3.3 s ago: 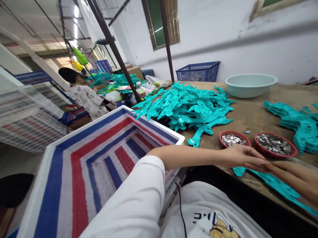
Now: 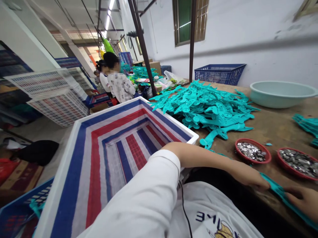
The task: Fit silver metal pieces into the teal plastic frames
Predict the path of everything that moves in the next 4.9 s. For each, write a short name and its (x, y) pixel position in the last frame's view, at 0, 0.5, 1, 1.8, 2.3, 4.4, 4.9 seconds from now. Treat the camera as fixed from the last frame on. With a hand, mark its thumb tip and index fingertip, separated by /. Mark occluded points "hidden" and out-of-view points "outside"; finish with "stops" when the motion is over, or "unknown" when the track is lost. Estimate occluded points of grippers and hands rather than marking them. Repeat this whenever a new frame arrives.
teal plastic frame: hidden (269, 182) (267, 181) (265, 177) (265, 178) (285, 200) (285, 200)

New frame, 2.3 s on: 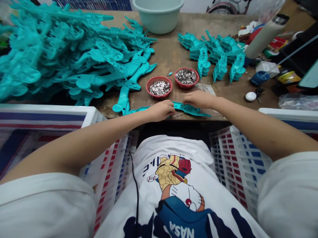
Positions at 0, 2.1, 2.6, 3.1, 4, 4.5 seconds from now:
teal plastic frame: (175, 106) (186, 113) (186, 113) (183, 116) (179, 114) (180, 114)
left hand: (172, 113)/(174, 117) (188, 108)/(191, 94) (185, 108)/(189, 105) (177, 121)/(181, 117) (172, 120)/(178, 113) (172, 120)/(179, 113)

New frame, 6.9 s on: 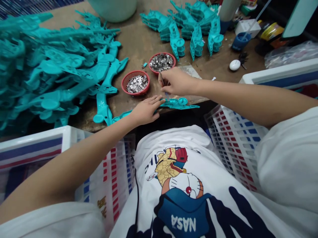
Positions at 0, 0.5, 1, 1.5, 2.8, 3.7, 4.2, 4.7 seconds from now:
teal plastic frame: (165, 103) (167, 103) (167, 103) (164, 103) (163, 106) (156, 98) stops
thin metal tool: (161, 79) (163, 84) (164, 86) hidden (188, 77) stops
left hand: (158, 113)/(164, 101) (158, 113)/(165, 101) (157, 113)/(165, 101) (158, 113)/(165, 101) (158, 112)/(165, 101) (32, 26)/(11, 2) unknown

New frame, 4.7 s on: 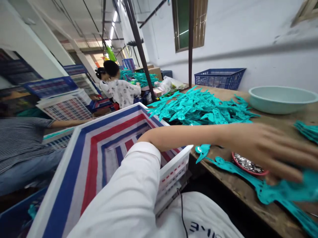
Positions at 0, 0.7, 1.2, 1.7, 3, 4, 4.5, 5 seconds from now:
teal plastic frame: (296, 186) (269, 186) (265, 188) (264, 188) (270, 196) (269, 193) (269, 192) (266, 188)
left hand: (227, 131)/(211, 131) (243, 176)/(241, 168) (228, 174)/(232, 156) (231, 176)/(228, 163) (242, 181)/(241, 173) (241, 178)/(238, 170) (240, 178)/(237, 170) (249, 158)/(242, 154)

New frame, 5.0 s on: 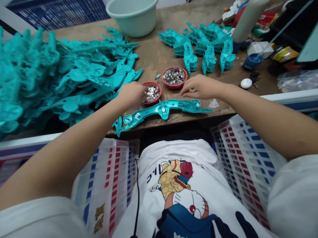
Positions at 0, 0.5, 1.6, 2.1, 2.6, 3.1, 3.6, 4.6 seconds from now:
teal plastic frame: (163, 108) (163, 108) (176, 107) stops
thin metal tool: (187, 95) (187, 95) hidden (190, 95) (186, 102) (185, 97) (183, 90) hidden
left hand: (146, 96)/(143, 96) (150, 91)/(151, 92) (174, 118)/(178, 107) (174, 117)/(179, 105) (174, 117)/(176, 97) (173, 117)/(177, 101) stops
right hand: (181, 97)/(180, 99) (182, 91)/(179, 94) (177, 101)/(177, 105) (196, 87)/(194, 89) (189, 102)/(189, 105) (188, 102)/(187, 105) (180, 91)/(179, 92) (183, 102)/(181, 103)

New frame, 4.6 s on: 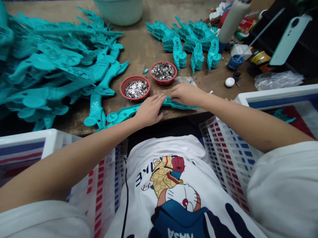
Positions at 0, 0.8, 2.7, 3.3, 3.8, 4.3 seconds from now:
teal plastic frame: (166, 101) (165, 101) (150, 108) (150, 108) hidden hidden
teal plastic frame: hidden hidden hidden (101, 61) (151, 103) (152, 104)
left hand: (162, 113)/(166, 97) (165, 115)/(166, 92) outside (154, 109)/(156, 99) (126, 116)/(125, 107) (138, 112)/(133, 107)
right hand: (172, 99)/(170, 100) (172, 107)/(168, 96) (167, 94)/(162, 90) (158, 88)/(150, 56) (178, 104)/(170, 95) unknown

